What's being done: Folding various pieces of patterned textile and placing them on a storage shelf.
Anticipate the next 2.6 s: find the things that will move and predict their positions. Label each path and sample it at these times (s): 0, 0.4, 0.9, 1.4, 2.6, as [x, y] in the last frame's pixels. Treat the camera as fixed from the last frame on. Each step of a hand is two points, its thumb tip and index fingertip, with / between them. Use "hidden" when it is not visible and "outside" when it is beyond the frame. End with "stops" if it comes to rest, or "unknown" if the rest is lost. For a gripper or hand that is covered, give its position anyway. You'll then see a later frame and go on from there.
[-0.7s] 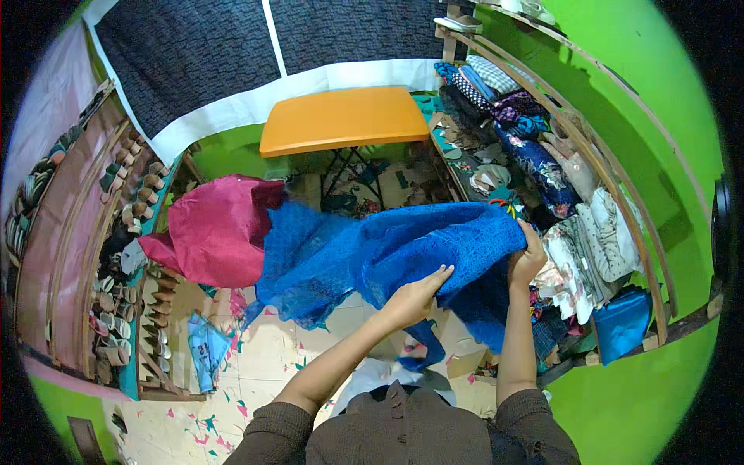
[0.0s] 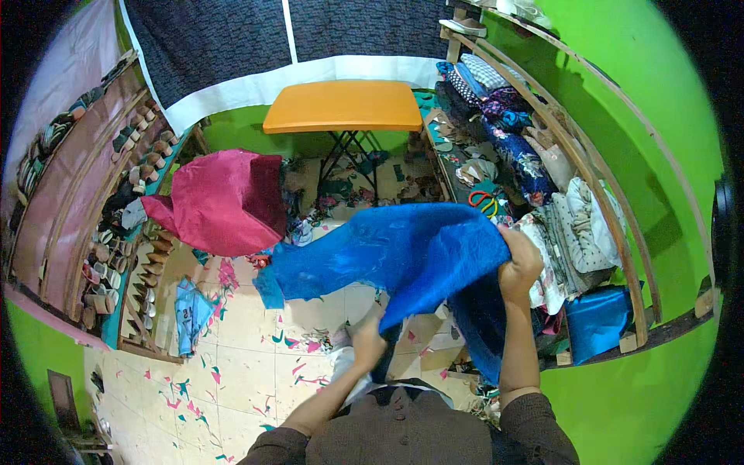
blue patterned fabric: [407, 256] [367, 223] [317, 152] [336, 105] [339, 69]
left hand: [376, 332]/[379, 312] [273, 200]/[283, 173] [251, 114]/[260, 107] [290, 77]/[282, 75] [288, 44]/[288, 43]
right hand: [503, 246]/[497, 225] [461, 219]/[458, 208] [438, 99]/[440, 92] [429, 63]/[425, 57] [396, 46]/[399, 43]

